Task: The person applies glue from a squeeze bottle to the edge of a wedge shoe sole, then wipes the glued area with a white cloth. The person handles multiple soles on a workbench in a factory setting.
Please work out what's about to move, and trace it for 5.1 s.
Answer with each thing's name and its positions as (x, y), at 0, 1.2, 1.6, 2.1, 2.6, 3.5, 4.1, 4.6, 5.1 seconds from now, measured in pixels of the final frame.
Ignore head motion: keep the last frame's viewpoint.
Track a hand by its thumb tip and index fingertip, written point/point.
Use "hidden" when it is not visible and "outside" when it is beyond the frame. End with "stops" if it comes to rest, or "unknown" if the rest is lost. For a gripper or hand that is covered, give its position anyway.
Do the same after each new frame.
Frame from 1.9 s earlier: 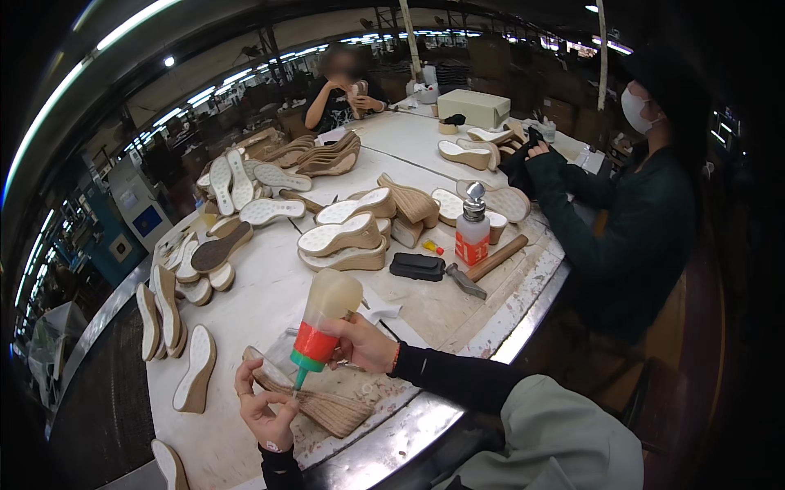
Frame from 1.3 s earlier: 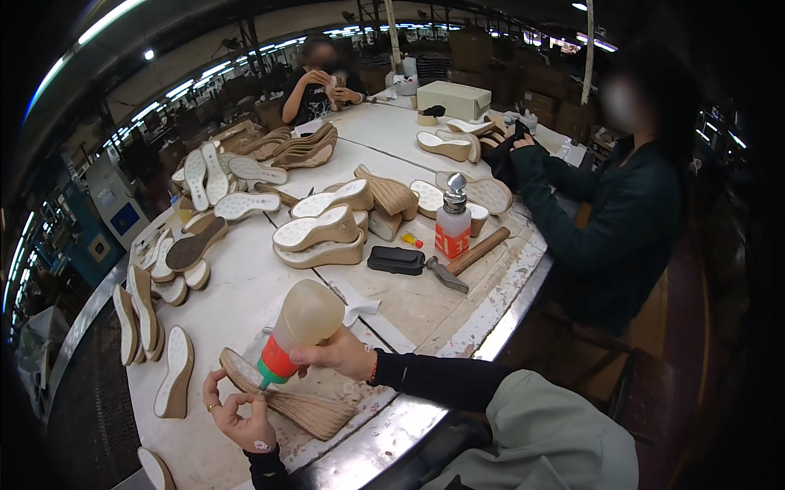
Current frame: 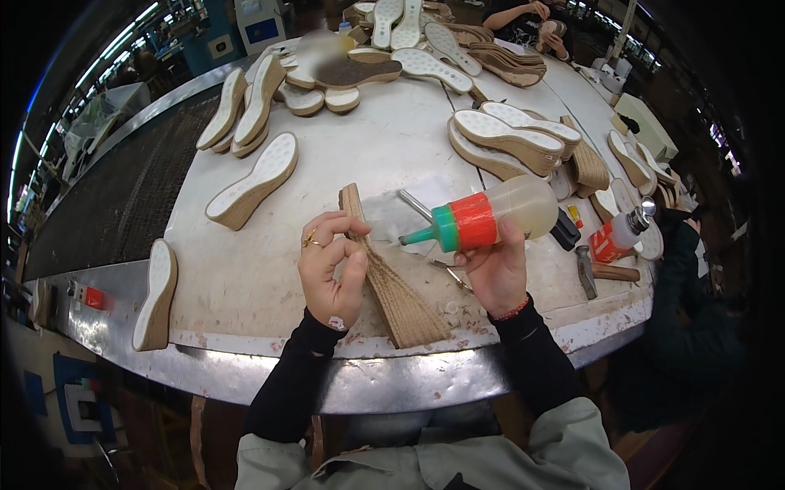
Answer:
glue squeeze bottle with red label and green nozzle: (489, 217) (496, 222) (488, 228) (486, 226) (487, 227) (486, 228) (484, 230) stops
jute-wrapped wedge sole: (390, 288) (396, 271) (401, 277) stops
left hand: (361, 256)/(359, 262) (356, 229)/(321, 191) (362, 235)/(332, 198) stops

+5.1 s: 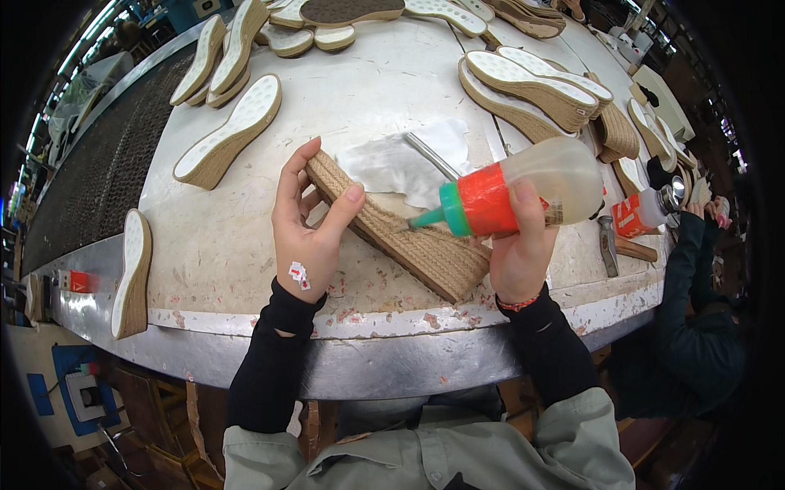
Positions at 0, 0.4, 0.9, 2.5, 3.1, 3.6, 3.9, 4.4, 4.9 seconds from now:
glue squeeze bottle with red label and green nozzle: (509, 194) (519, 200) (511, 210) (517, 198) (717, 219) (717, 227) (720, 238) (734, 187) (476, 172)
jute-wrapped wedge sole: (402, 239) (403, 239) hidden (406, 239) (389, 232) (389, 226) (385, 224) (386, 225) (387, 233)
right hand: (523, 182)/(511, 170) (533, 203)/(529, 169) (503, 220)/(516, 184) (540, 194)/(511, 176) (736, 234)/(721, 203) (726, 217)/(715, 215) (730, 224)/(718, 230) unknown

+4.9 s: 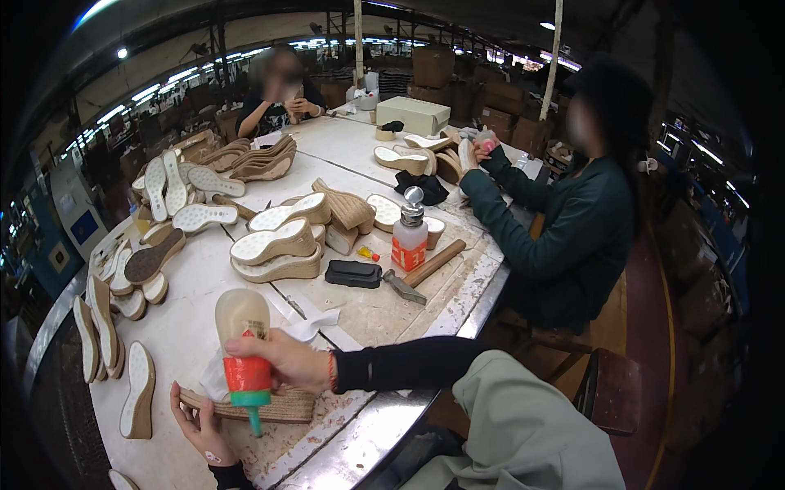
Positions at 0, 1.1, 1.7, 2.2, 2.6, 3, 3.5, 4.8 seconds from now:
right hand: (232, 337)/(239, 361) (242, 348)/(237, 362) (242, 349)/(239, 365) (242, 340)/(240, 361) (244, 341)/(239, 357) (245, 344)/(239, 355) stops

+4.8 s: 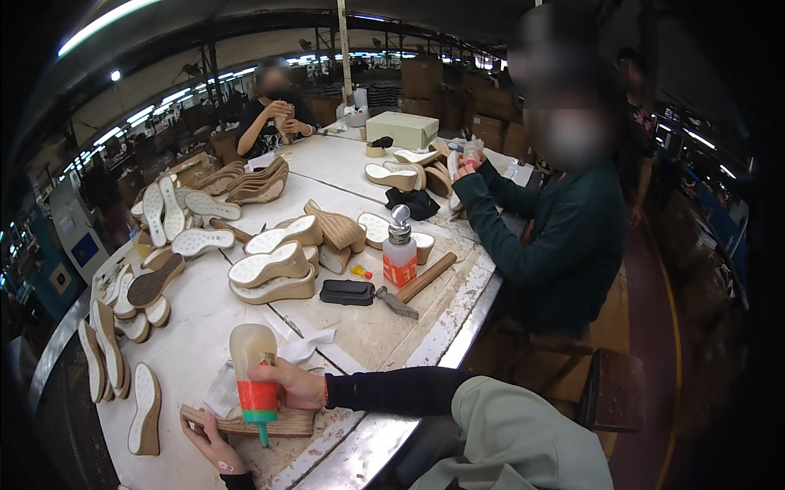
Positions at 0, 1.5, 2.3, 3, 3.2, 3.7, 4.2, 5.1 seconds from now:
glue squeeze bottle with red label and green nozzle: (255, 376) (276, 363) (275, 363) (275, 366) (270, 367) (285, 351) (274, 374) (300, 349)
left hand: (201, 414)/(185, 409) (213, 406)/(182, 395) (213, 406)/(183, 396) (213, 406)/(183, 397) (213, 408)/(182, 397) (219, 410)/(185, 397) (219, 409)/(186, 396) (217, 418)/(176, 399)
right hand: (248, 365)/(243, 374) (269, 365)/(269, 343) (272, 365)/(268, 337) (273, 371)/(269, 343) (266, 368)/(265, 346) (287, 349)/(278, 328) (271, 389)/(267, 362) (307, 344)/(293, 331)

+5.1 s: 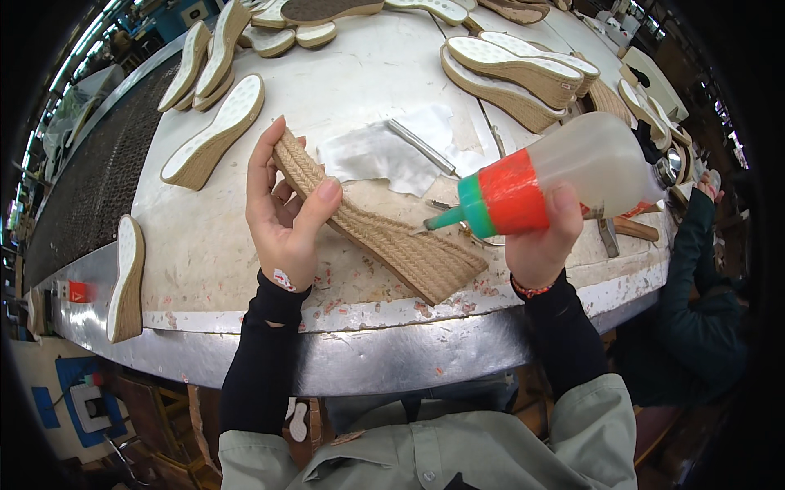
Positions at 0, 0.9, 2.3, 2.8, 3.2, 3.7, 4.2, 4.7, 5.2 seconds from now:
glue squeeze bottle with red label and green nozzle: (540, 184) (529, 214) (519, 232) (545, 202) (527, 205) (526, 214) (528, 218) (537, 194) (534, 199)
jute-wrapped wedge sole: (378, 236) (374, 237) (372, 233) (369, 235) (357, 237) (357, 237) (357, 237) (349, 237) (342, 241)
left hand: (332, 184)/(280, 124) (331, 187)/(273, 125) (329, 181)/(278, 125) (320, 179)/(274, 123) (305, 176)/(261, 121) (307, 178)/(261, 122) (306, 179)/(261, 122) (298, 182)/(255, 124) (280, 181)/(242, 130)
right hand: (566, 188)/(542, 154) (501, 247)/(509, 192) (487, 275)/(509, 206) (540, 225)/(531, 173) (499, 227)/(505, 179) (493, 243)/(505, 189) (502, 253)/(519, 183) (555, 204)/(525, 156) (509, 218)/(511, 177)

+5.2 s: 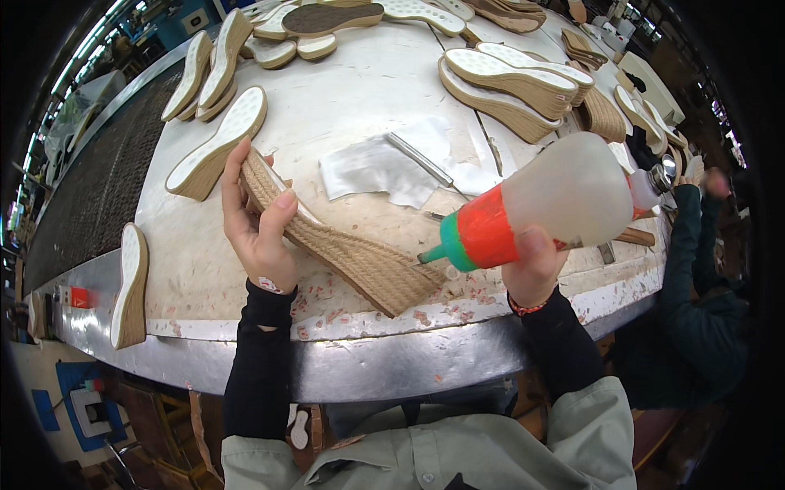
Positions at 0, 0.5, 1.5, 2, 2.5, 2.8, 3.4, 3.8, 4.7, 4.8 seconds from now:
glue squeeze bottle with red label and green nozzle: (527, 211) (517, 228) (539, 162) (563, 152) (574, 156) (567, 170) (556, 227) (555, 230) (555, 236) (557, 242)
jute-wrapped wedge sole: (343, 252) (341, 252) (356, 250) (343, 257) (381, 280) (385, 280) (384, 292) (378, 293) stops
left hand: (284, 195)/(247, 144) (283, 195)/(245, 142) (308, 244)/(294, 164) (344, 312)/(320, 202) (331, 326)/(298, 207) (332, 326)/(312, 216) (337, 325)/(315, 235) stops
right hand: (503, 230)/(506, 190) (473, 273)/(490, 207) (562, 143)/(527, 143) (586, 137)/(557, 136) (604, 147)/(570, 139) (605, 172)/(562, 139) (576, 260)/(550, 182) (579, 266)/(547, 178) (575, 269)/(549, 183) (576, 270)/(553, 183)

